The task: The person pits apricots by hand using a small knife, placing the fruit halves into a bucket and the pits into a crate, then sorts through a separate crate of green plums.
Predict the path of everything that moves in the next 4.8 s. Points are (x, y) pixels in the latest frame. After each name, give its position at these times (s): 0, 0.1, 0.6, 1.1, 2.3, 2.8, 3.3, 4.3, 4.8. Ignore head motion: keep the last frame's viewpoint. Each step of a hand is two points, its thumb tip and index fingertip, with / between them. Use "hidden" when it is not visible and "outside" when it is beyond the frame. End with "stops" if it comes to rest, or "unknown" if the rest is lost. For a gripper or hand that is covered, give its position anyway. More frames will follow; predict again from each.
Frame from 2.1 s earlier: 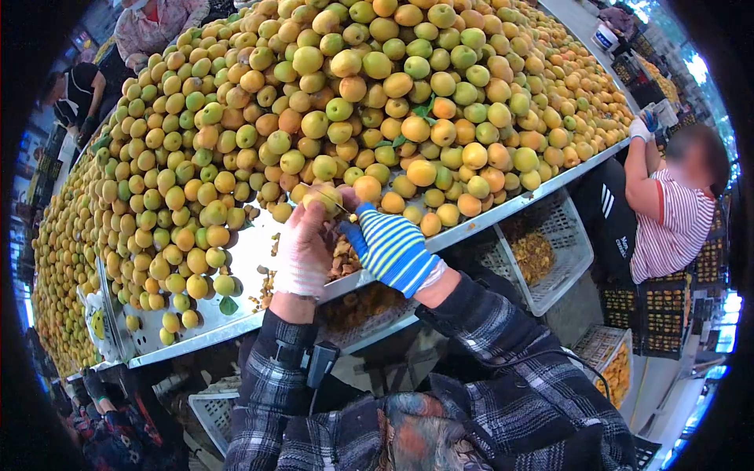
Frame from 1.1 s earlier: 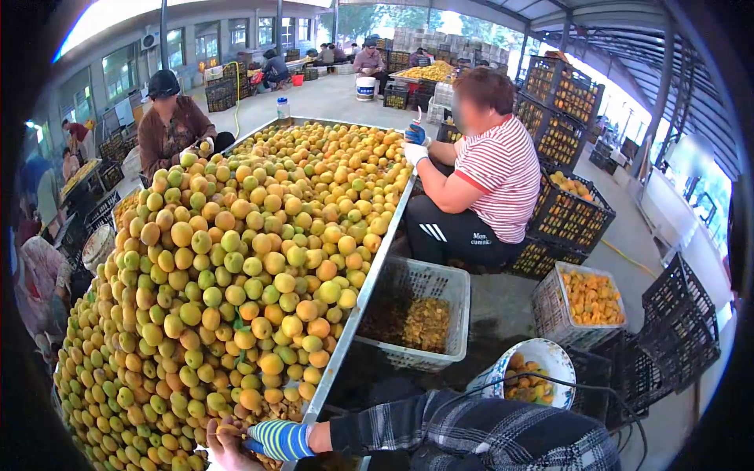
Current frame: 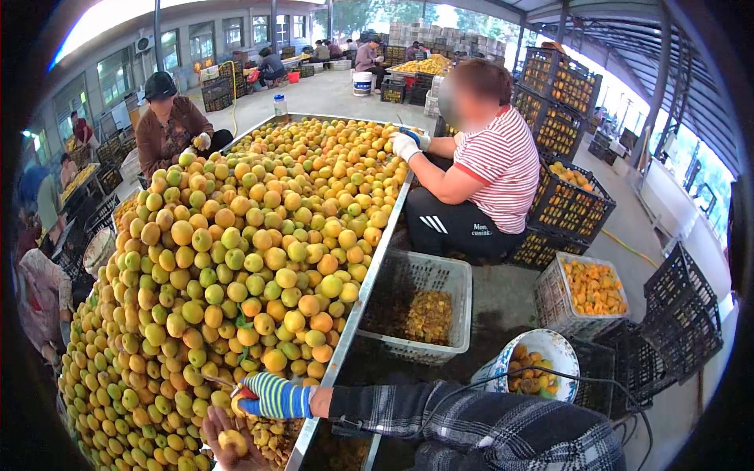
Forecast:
small curved knife with red handle: (234, 389) (238, 411) (231, 374) (240, 374) (223, 374) (238, 413) (264, 356) (238, 402) (236, 423)
yellow-orange apricot: (232, 442) (231, 437) (245, 433) (271, 432) (250, 429) (254, 445) (343, 464) hidden hidden
left hand: (233, 447)/(213, 424) (236, 440)/(223, 426) (226, 436)/(238, 423) (234, 425)/(265, 415) (226, 436)/(247, 421) (230, 442)/(246, 435) (347, 456)/(333, 449) (221, 438)/(227, 420) (219, 440)/(226, 424)
right hand: (239, 404)/(242, 395) (242, 424)/(243, 411) (229, 392)/(231, 398) (226, 391)/(226, 390) (226, 397)/(231, 391) (241, 432)/(240, 416) (274, 365)/(274, 349) (240, 411)/(249, 408) (239, 431)/(246, 422)

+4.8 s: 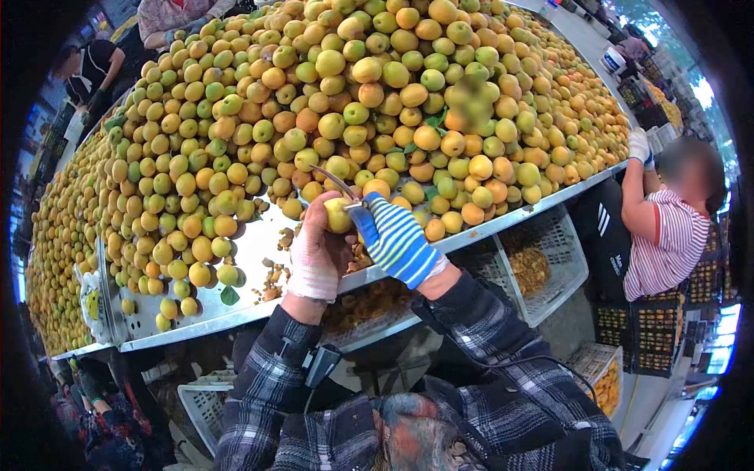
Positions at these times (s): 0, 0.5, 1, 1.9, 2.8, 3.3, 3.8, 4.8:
yellow-green apricot: (337, 214) (329, 214) (331, 202) (330, 206) (321, 200) (319, 202) (333, 202) (332, 204)
left hand: (314, 205)/(336, 195) (310, 204)/(325, 191) (305, 193)/(324, 179) (339, 203)/(330, 182) (327, 197)/(330, 193) (333, 204)/(316, 192) (352, 205)/(329, 177) (346, 202)/(325, 181)
right hand: (352, 213)/(362, 210) (354, 207)/(354, 229) (348, 226)/(357, 225) (346, 226)/(362, 224) (352, 218)/(364, 213) (352, 237)/(343, 230) (354, 228)/(359, 245) (358, 250)/(347, 233)

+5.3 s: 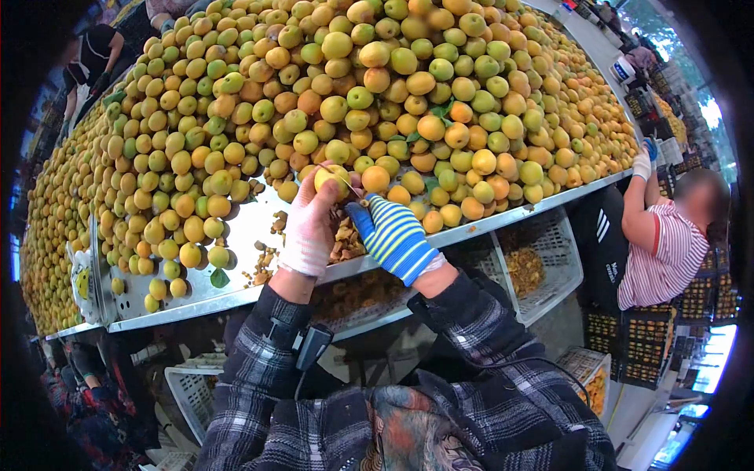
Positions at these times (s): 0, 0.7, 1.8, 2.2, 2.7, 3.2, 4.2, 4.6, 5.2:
small curved knife with red handle: (360, 197) (344, 206) (358, 179) (369, 191) (360, 192) (362, 179) (333, 202) (347, 185) (362, 181)
yellow-green apricot: (331, 181) (326, 190) (336, 197) (347, 203) (340, 210) (343, 199) hidden hidden (346, 205)
left hand: (331, 179)/(341, 166) (339, 189)/(325, 173) (334, 194)/(331, 188) (345, 201)/(343, 195) (335, 202)/(334, 202) (343, 198)/(337, 192) (301, 189)/(334, 202) (303, 194)/(323, 198) (332, 190)/(332, 195)
right hand: (349, 207)/(362, 205) (345, 237)/(333, 216) (338, 193)/(346, 188) (355, 196)/(347, 197) (348, 194)/(337, 203) (349, 190)/(349, 191) (314, 219)/(329, 204) (331, 196)/(337, 194) (354, 188)/(347, 195)

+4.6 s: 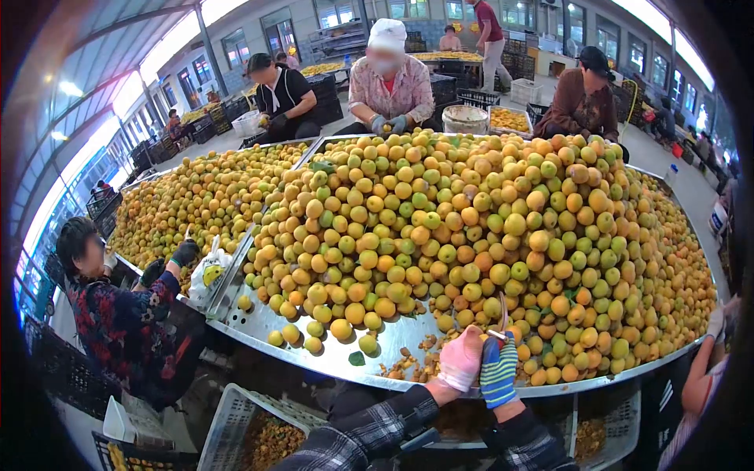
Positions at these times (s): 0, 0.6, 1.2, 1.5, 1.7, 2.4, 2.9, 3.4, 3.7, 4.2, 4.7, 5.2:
small curved knife with red handle: (501, 333) (506, 333) (506, 330) (503, 332) (501, 336) (502, 337) (509, 339) (562, 326) (567, 332) (570, 332) (562, 330) (577, 322)
yellow-green apricot: hidden (493, 346) (491, 336) (484, 341) (489, 350) (480, 330) (471, 329) (493, 360) (503, 370) stops
left hand: (475, 329)/(480, 336) (494, 334)/(490, 336) (482, 325)/(493, 330) (471, 325)/(486, 335) (491, 336)/(491, 340) (468, 311)/(487, 319) (462, 312)/(479, 316) (487, 330)/(504, 352) (498, 340)/(512, 365) (505, 355)/(500, 371) (498, 341)/(510, 367) (507, 342)/(516, 363)
right hand: (489, 337)/(492, 337) (500, 336)/(492, 339) (497, 334)/(500, 336) (496, 334)/(493, 334) (493, 340)/(482, 341) (498, 333)/(483, 349) (496, 339)/(506, 336) (546, 320)/(534, 329) (552, 322)/(543, 326) (556, 322)/(547, 340) (560, 316)/(547, 342) (577, 311)/(561, 334)

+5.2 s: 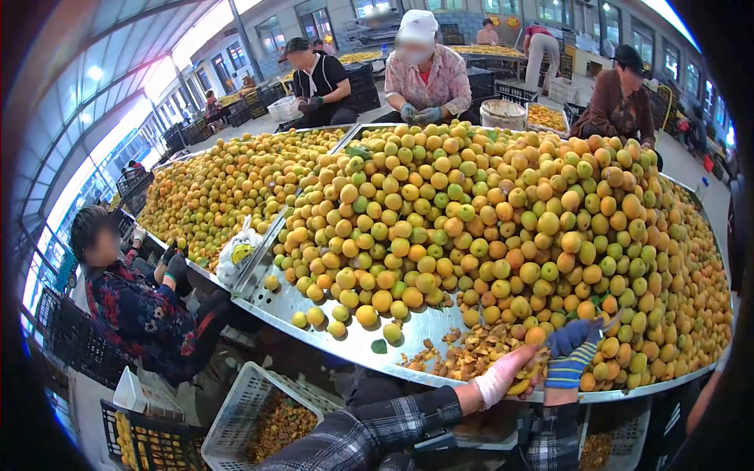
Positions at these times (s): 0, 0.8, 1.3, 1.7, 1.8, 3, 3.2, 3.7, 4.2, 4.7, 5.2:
small curved knife with red handle: (601, 330) (533, 343) (555, 328) (563, 323) (557, 325) (534, 336) (524, 338) (522, 339) (515, 337) (515, 337) (519, 343)
yellow-green apricot: (523, 377) (514, 385) (507, 389) hidden hidden hidden hidden hidden hidden hidden hidden
yellow-orange apricot: (535, 337) (535, 337) (535, 337) (535, 337) (535, 337) (498, 335) (500, 336) (501, 338) (495, 334) (495, 320) (504, 328)
left hand: (530, 343)/(537, 366) (522, 332)/(526, 341) (523, 379)/(520, 390) (494, 425)/(490, 404) (497, 426)/(494, 405) (495, 322)/(514, 329) (497, 320)/(518, 330) (500, 322)/(520, 333) (497, 322)/(510, 325) (489, 306)/(510, 311) (513, 316)/(513, 307)
right hand: (602, 318)/(584, 340) (516, 351)/(531, 341) (538, 328)/(537, 332) (555, 327)/(561, 330) (547, 331)/(557, 331) (537, 343)/(523, 347) (524, 347)/(518, 350) (518, 348)/(516, 349) (508, 343)/(509, 343) (515, 341)/(505, 358) (515, 346)/(517, 356)

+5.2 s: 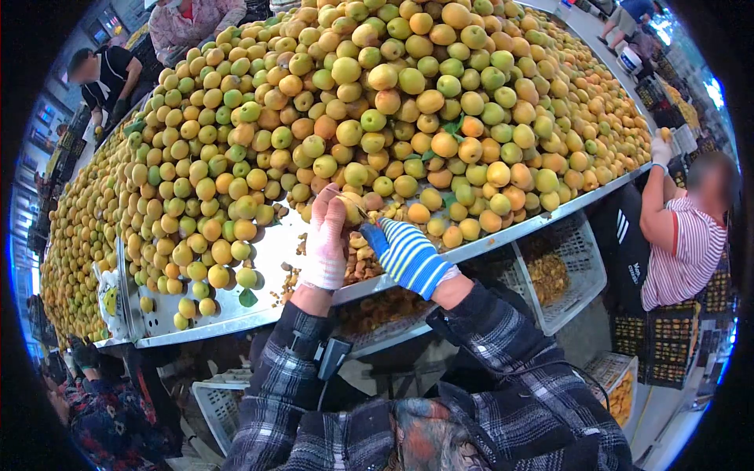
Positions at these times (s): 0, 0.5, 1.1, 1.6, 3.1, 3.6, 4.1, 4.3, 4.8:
small curved knife with red handle: (369, 220) (365, 217) (362, 220) (357, 224) (395, 199) (402, 191) (431, 160) (454, 163) (472, 167)
yellow-orange apricot: (349, 210) (340, 201) (339, 209) (336, 207) (357, 245) (357, 247) (368, 241) (388, 254) (398, 253)
left hand: (332, 198)/(338, 184) (339, 204)/(347, 187) (343, 207)/(340, 188) (331, 204)/(341, 197) (340, 221)/(355, 219) (342, 217)/(348, 209) (361, 219)/(374, 208) (380, 227)/(398, 215) (396, 228)/(408, 219)
right hand: (364, 228)/(378, 234) (361, 228)/(377, 230) (358, 231)/(372, 232) (355, 232)/(369, 230) (391, 221)/(407, 198) (378, 212)/(402, 195) (407, 166)/(403, 191) (427, 156)/(420, 186) (441, 156)/(434, 180)

